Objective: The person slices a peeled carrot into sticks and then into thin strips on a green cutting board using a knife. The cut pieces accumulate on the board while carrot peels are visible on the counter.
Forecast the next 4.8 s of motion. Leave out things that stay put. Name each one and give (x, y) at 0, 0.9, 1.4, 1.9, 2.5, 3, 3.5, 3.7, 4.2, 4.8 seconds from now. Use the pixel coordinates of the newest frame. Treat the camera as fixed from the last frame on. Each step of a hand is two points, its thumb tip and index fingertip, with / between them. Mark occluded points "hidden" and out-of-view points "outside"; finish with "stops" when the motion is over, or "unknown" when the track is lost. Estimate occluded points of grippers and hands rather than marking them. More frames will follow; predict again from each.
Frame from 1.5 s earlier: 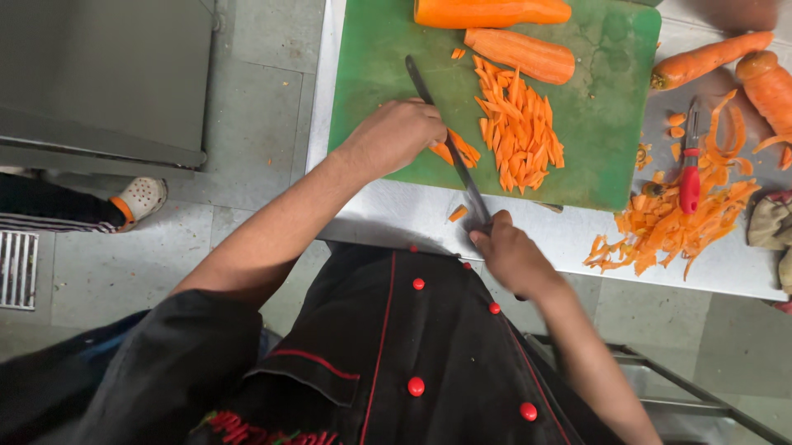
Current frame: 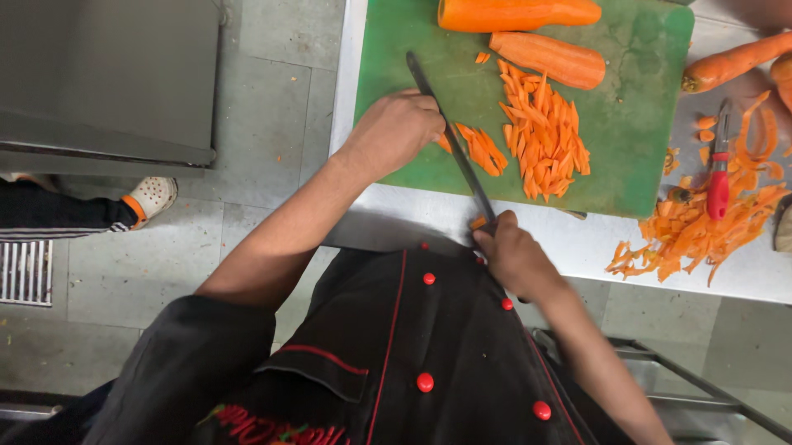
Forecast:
long black-handled knife: (458, 152) (460, 162) (461, 170) (534, 160) (506, 180) (554, 154) (546, 142) (543, 153) (517, 178) (499, 129)
peeled carrot half: (549, 59) (549, 59) (549, 59) (549, 59) (568, 50) (504, 97) (492, 121) (488, 134) (500, 123) (485, 118)
small bunch of carrot sticks: (463, 143) (462, 137) (471, 140) (522, 148) hidden hidden hidden hidden hidden hidden
left hand: (432, 141)/(434, 135) (429, 141)/(431, 135) (431, 140)/(437, 137) (509, 139)/(523, 132) (552, 66)/(568, 28) (471, 83)/(500, 59) (476, 151)/(469, 96) (472, 147)/(476, 110) (475, 144)/(490, 104) (473, 142)/(495, 104)
right hand: (476, 234)/(498, 236) (489, 240)/(511, 240) (484, 250)/(511, 245) (538, 244)/(561, 244) (530, 249)/(535, 240) (556, 238)/(559, 229) (542, 239)/(547, 228) (535, 244)/(542, 239) (511, 256)/(528, 260) (493, 218)/(511, 219)

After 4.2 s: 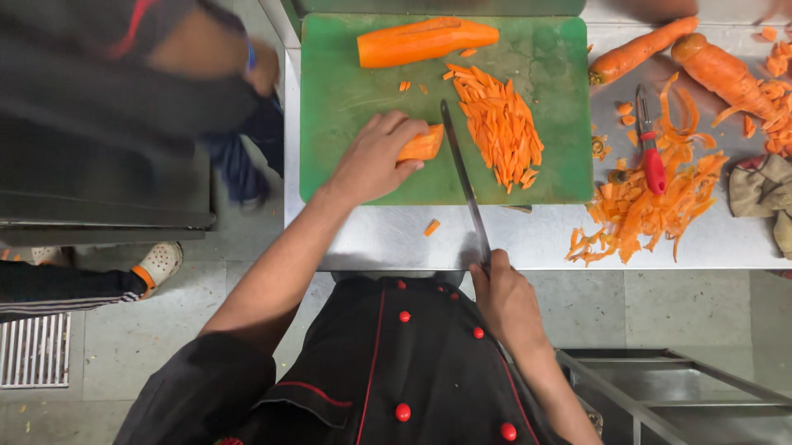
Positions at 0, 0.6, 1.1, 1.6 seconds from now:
long black-handled knife: (468, 192) (442, 150) (437, 160) (428, 184)
peeled carrot half: (412, 146) (394, 144) (376, 141) (376, 141)
left hand: (420, 167)/(425, 129) (419, 165)/(430, 128) (440, 116)/(427, 99) (475, 100)/(485, 63)
right hand: (473, 265)/(491, 268) (451, 231)/(468, 230) (443, 245)/(459, 243) (436, 256)/(451, 255)

